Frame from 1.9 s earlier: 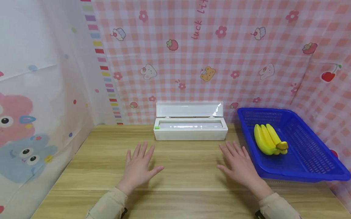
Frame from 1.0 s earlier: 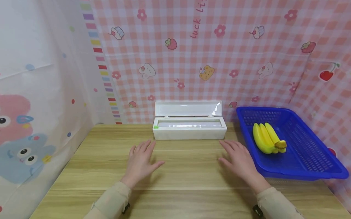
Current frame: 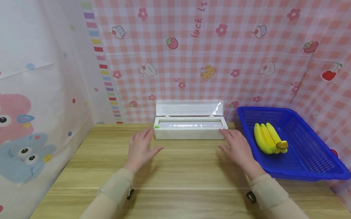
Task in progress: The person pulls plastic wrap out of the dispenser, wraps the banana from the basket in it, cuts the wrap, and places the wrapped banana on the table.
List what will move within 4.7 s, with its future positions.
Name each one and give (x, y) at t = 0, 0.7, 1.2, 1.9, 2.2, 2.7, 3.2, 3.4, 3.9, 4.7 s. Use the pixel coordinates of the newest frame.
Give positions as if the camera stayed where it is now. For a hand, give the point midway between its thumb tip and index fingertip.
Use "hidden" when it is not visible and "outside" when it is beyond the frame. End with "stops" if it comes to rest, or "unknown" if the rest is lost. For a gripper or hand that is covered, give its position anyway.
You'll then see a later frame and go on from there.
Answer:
left hand: (159, 137) (160, 127) (161, 125) (163, 127) (162, 126) (163, 124) (165, 124) stops
right hand: (217, 136) (219, 128) (218, 124) (216, 127) (217, 125) (218, 124) (217, 124) (216, 124) (215, 125) (214, 125)

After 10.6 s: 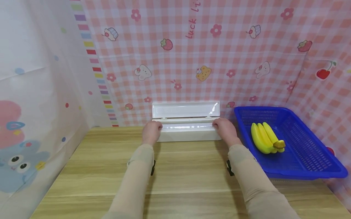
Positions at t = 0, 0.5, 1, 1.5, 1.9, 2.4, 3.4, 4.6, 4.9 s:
clear plastic wrap: (188, 127) (188, 127) (188, 127) (187, 125) (187, 125) (188, 123) (188, 122) stops
left hand: (161, 127) (161, 127) (160, 125) (160, 124) (158, 122) (158, 120) (157, 117) (156, 114) (155, 113)
right hand: (211, 125) (211, 124) (212, 124) (213, 122) (214, 119) (215, 117) (216, 115) (218, 111) (217, 110)

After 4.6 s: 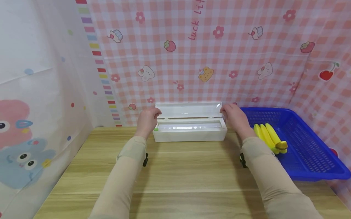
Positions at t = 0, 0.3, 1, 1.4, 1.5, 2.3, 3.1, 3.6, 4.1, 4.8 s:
clear plastic wrap: (190, 120) (190, 120) (189, 119) (190, 117) (190, 117) (189, 116) (189, 115) (189, 114) stops
left hand: (159, 114) (158, 113) (157, 111) (157, 109) (157, 109) (155, 106) (155, 105) (154, 102) (154, 100) (153, 98)
right hand: (220, 112) (219, 111) (221, 109) (221, 107) (222, 107) (222, 104) (221, 101) (221, 101) (222, 99) (224, 95)

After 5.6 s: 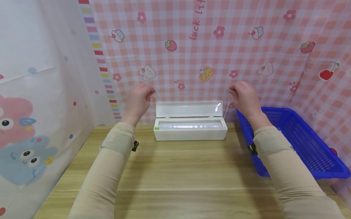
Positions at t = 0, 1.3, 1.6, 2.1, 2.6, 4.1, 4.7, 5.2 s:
clear plastic wrap: (191, 109) (191, 104) (191, 104) (192, 102) (192, 100) (192, 96) (192, 94) (193, 93)
left hand: (153, 93) (153, 84) (152, 83) (152, 79) (151, 75) (148, 67) (146, 64) (146, 61)
right hand: (226, 91) (229, 83) (230, 80) (230, 78) (231, 75) (238, 65) (240, 62) (242, 61)

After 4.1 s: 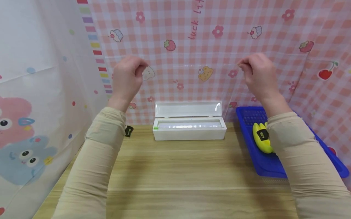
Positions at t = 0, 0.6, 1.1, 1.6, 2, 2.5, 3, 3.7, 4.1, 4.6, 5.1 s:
clear plastic wrap: (191, 96) (191, 94) (191, 93) (191, 92) (191, 91) (191, 93) (192, 95) (193, 100) (193, 105) (194, 110) (194, 123)
left hand: (146, 66) (145, 64) (144, 61) (143, 60) (142, 59) (142, 63) (141, 68) (142, 82) (141, 90) (141, 99) (140, 115)
right hand: (236, 65) (239, 62) (240, 60) (241, 58) (243, 57) (245, 61) (248, 67) (250, 77) (252, 85) (252, 94) (253, 109)

